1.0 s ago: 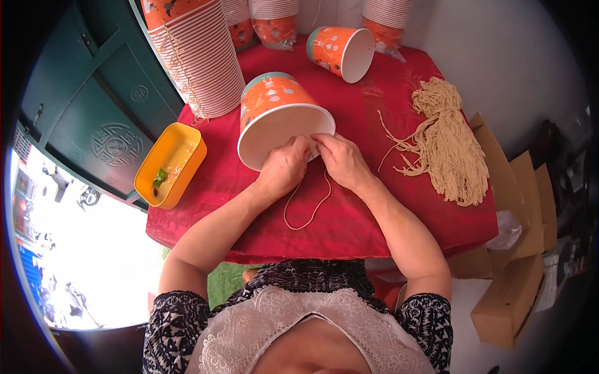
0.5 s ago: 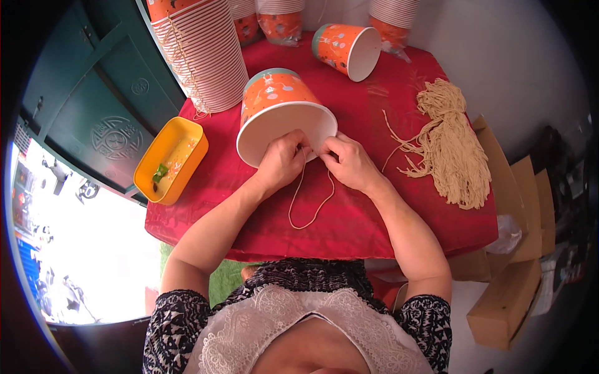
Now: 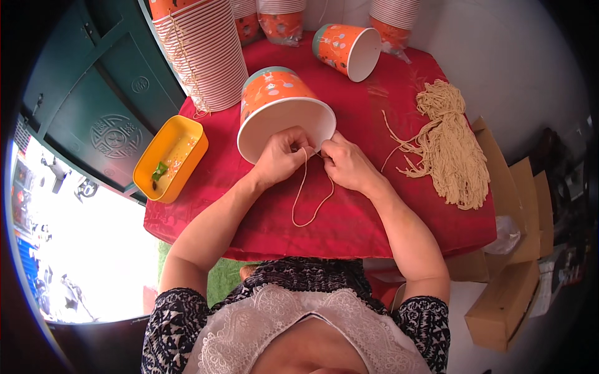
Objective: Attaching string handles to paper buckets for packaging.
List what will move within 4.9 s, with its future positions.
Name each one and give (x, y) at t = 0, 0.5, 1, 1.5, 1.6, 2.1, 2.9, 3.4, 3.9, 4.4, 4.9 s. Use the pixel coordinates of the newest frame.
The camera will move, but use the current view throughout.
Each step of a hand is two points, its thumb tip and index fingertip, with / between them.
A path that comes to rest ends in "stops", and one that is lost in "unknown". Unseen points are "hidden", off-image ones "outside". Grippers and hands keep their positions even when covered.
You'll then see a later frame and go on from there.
beige string handle: (305, 224) (307, 223) (307, 223) (307, 223) (306, 224) (316, 213) stops
right hand: (329, 160)/(328, 155) (328, 155)/(328, 153) (326, 149)/(324, 150) (316, 153)/(320, 149) (316, 154)/(318, 149) (339, 146)/(340, 143) (317, 149)/(320, 144) (318, 145)/(320, 144) (318, 145)/(322, 145) (317, 147)/(319, 145) (314, 147)/(318, 148)

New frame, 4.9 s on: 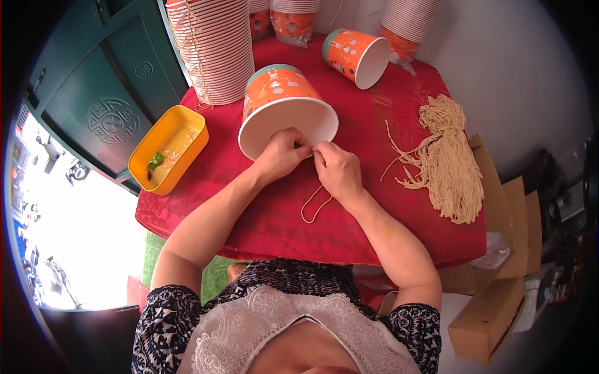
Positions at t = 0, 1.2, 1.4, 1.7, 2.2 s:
right hand: (315, 151)/(319, 152) (319, 149)/(320, 149) (321, 152)/(321, 152) (324, 156)/(322, 152) (325, 159)/(320, 156)

